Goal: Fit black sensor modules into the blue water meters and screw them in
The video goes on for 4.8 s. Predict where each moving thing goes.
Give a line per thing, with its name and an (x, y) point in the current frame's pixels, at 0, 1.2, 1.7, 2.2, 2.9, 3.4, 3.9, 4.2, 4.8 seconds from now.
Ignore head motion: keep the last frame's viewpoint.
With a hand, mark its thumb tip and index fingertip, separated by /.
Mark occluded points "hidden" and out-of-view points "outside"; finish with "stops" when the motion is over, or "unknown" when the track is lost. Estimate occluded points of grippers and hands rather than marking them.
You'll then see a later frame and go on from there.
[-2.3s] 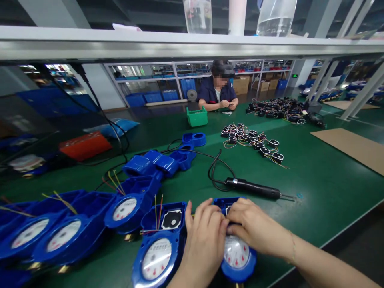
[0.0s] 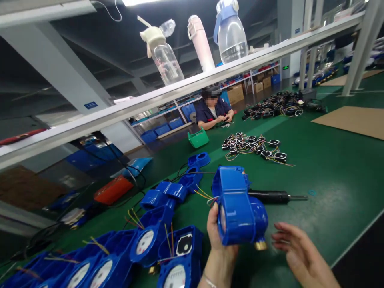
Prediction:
black electric screwdriver: (264, 197) (264, 197) (264, 197) (264, 197) (218, 183) (184, 206) (140, 236) (124, 240) (125, 245)
blue water meter with sensor module: (239, 208) (340, 180) hidden hidden hidden hidden hidden hidden hidden
blue meter housing with sensor module: (180, 262) hidden hidden (199, 272) (209, 274) (216, 274) (224, 274) (224, 277) (219, 278)
water meter body with white dial and brass fitting: (175, 278) hidden hidden outside hidden hidden hidden outside outside
left hand: (222, 198)/(232, 197) (303, 201)/(290, 191) unknown
right hand: (294, 246)/(283, 222) (371, 186)/(354, 181) unknown

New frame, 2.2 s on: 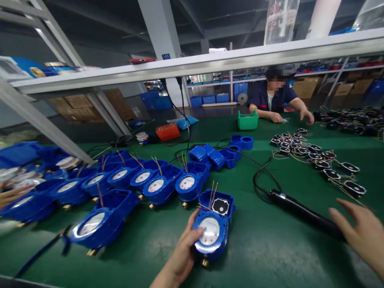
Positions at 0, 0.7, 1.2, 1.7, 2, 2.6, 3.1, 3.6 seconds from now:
black electric screwdriver: (306, 214) (285, 167) (243, 168) (200, 169) (202, 166) (197, 170) (189, 176) (195, 176)
blue meter housing with sensor module: (214, 222) (220, 225) (226, 227) (232, 229) (231, 232) (226, 231) stops
water meter body with white dial and brass fitting: (209, 231) hidden hidden hidden (235, 252) (229, 251) (230, 250) (233, 251)
left hand: (204, 228)/(200, 213) (241, 259)/(245, 241) unknown
right hand: (319, 214)/(324, 201) (286, 169)/(293, 154) unknown

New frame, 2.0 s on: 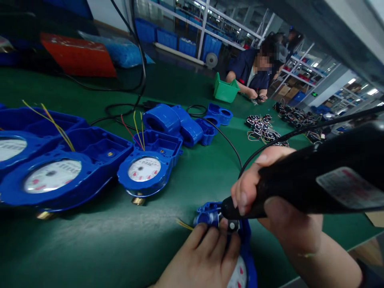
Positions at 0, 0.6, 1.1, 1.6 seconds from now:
black electric screwdriver: hidden hidden (237, 201) (247, 195)
left hand: (233, 270)/(236, 236) (233, 273)/(236, 239) (242, 273)/(240, 241) (239, 269)/(240, 241)
right hand: (266, 207)/(264, 167) (255, 205)/(253, 149) (271, 216)/(260, 172) (285, 201)/(267, 173)

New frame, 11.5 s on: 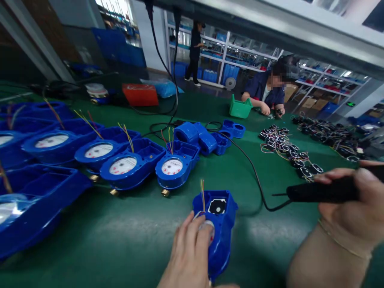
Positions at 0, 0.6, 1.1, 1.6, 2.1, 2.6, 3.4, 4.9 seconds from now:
black electric screwdriver: hidden outside (351, 184) (324, 177) (261, 196) (265, 195) stops
blue meter housing with sensor module: (214, 226) (205, 219) (202, 216) (208, 237) (201, 258) (185, 240) (166, 225) (233, 250)
water meter body with white dial and brass fitting: (207, 234) (250, 272) (250, 272) (250, 272) (250, 272) (250, 272) outside outside
left hand: (225, 283)/(217, 229) (204, 223)/(188, 203) (174, 217)/(192, 207) (166, 233)/(194, 219) (148, 258)/(177, 247) (138, 255)/(178, 236) (116, 238)/(159, 224) outside

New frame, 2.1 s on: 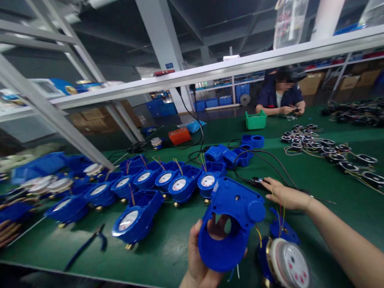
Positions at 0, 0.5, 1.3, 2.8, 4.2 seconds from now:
blue meter housing with sensor module: (230, 222) (220, 214) (209, 207) (250, 219) (250, 210)
water meter body with white dial and brass fitting: (288, 262) (284, 254) (261, 257) (258, 254) (263, 255)
left hand: (202, 220)/(215, 213) (198, 219)/(215, 210) (186, 213)/(204, 203) (256, 249)/(240, 239) (258, 238)/(236, 216)
right hand: (268, 196)/(262, 187) (292, 229)/(287, 217) (245, 221)/(247, 230) (248, 224)/(240, 216) (250, 222)/(248, 220)

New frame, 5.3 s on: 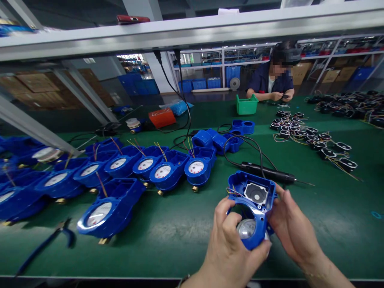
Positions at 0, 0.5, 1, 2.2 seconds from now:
blue meter housing with sensor module: (251, 208) (256, 224) (258, 220) (250, 216)
water meter body with white dial and brass fitting: (247, 230) (249, 238) (251, 231) (250, 227)
left hand: (260, 246)/(244, 220) (249, 205)/(238, 181) (258, 197)/(250, 180) (233, 189)/(239, 198)
right hand: (280, 194)/(269, 184) (273, 216)/(277, 199) unknown

